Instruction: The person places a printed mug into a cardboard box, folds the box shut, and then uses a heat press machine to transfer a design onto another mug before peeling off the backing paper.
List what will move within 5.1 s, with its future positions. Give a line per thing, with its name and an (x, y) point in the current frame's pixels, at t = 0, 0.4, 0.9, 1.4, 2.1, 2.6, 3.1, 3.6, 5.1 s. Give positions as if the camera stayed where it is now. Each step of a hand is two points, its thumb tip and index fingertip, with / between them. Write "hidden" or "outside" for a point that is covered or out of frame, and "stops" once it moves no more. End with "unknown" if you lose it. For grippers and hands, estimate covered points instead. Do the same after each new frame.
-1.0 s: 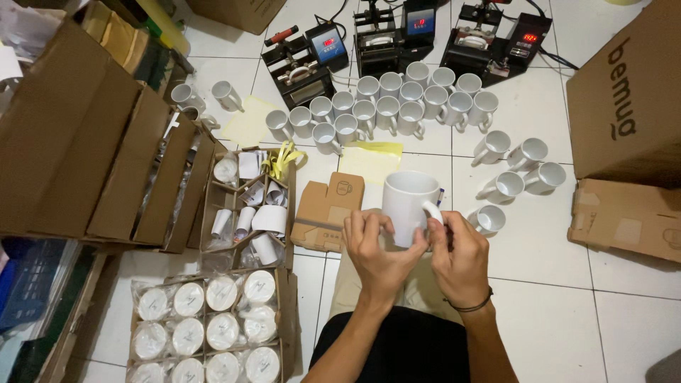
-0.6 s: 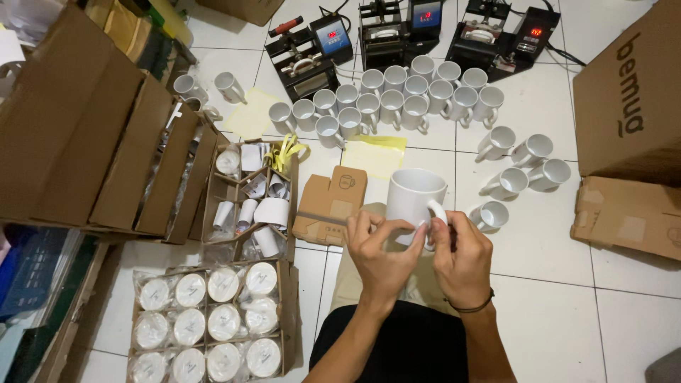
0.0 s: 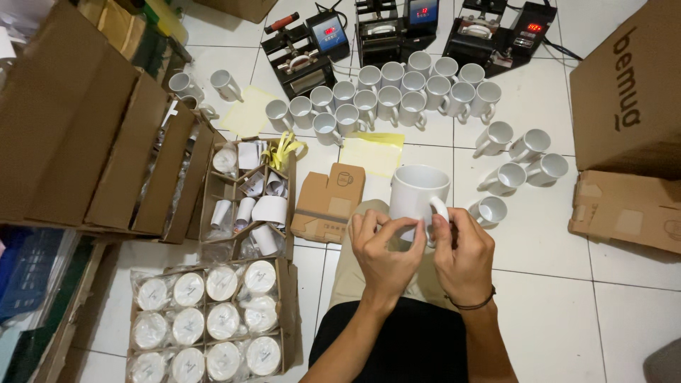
white mug with colorful print: (419, 200) (425, 201) (427, 260) (446, 241) (495, 217) (486, 211) (402, 226) (348, 231) (521, 246)
printed transfer paper strip: (409, 209) (381, 201) (399, 191) (404, 226) (368, 221) (398, 208) (327, 262) (227, 208) hidden
left hand: (419, 222)/(414, 227) (367, 226)/(362, 228) (336, 131)/(339, 123) (358, 209)/(348, 203) (358, 205)/(354, 205) (373, 219)/(387, 217) (300, 265)/(295, 263) (208, 213)/(207, 205) (485, 237)/(493, 229)
right hand: (439, 215)/(435, 224) (456, 218)/(450, 226) (451, 293)/(452, 286) (448, 278)/(452, 273) (567, 206)/(549, 237) (559, 207)/(535, 227) (435, 223)/(430, 239) (366, 214)/(369, 232) (521, 264)/(509, 266)

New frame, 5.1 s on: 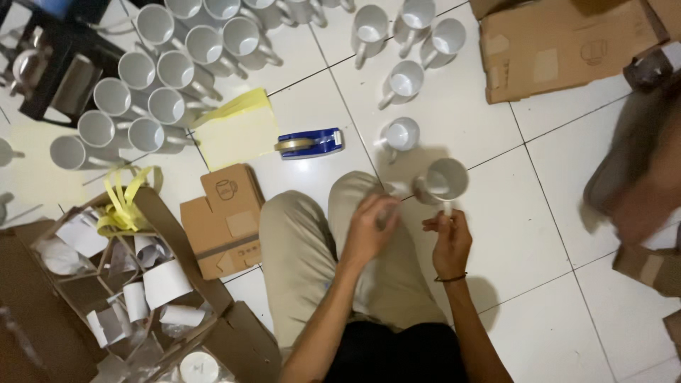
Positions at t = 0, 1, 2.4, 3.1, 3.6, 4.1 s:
white mug with colorful print: (441, 182) (471, 168) stops
white mug wrapped in paper: (369, 29) (369, 29) (276, 115) (213, 260) (197, 297) (211, 287)
left hand: (397, 213)/(401, 201) (387, 178)/(391, 169) (237, 160)/(206, 168) outside outside outside
right hand: (447, 214)/(436, 217) (470, 191)/(466, 188) (272, 118)/(280, 140) outside outside outside

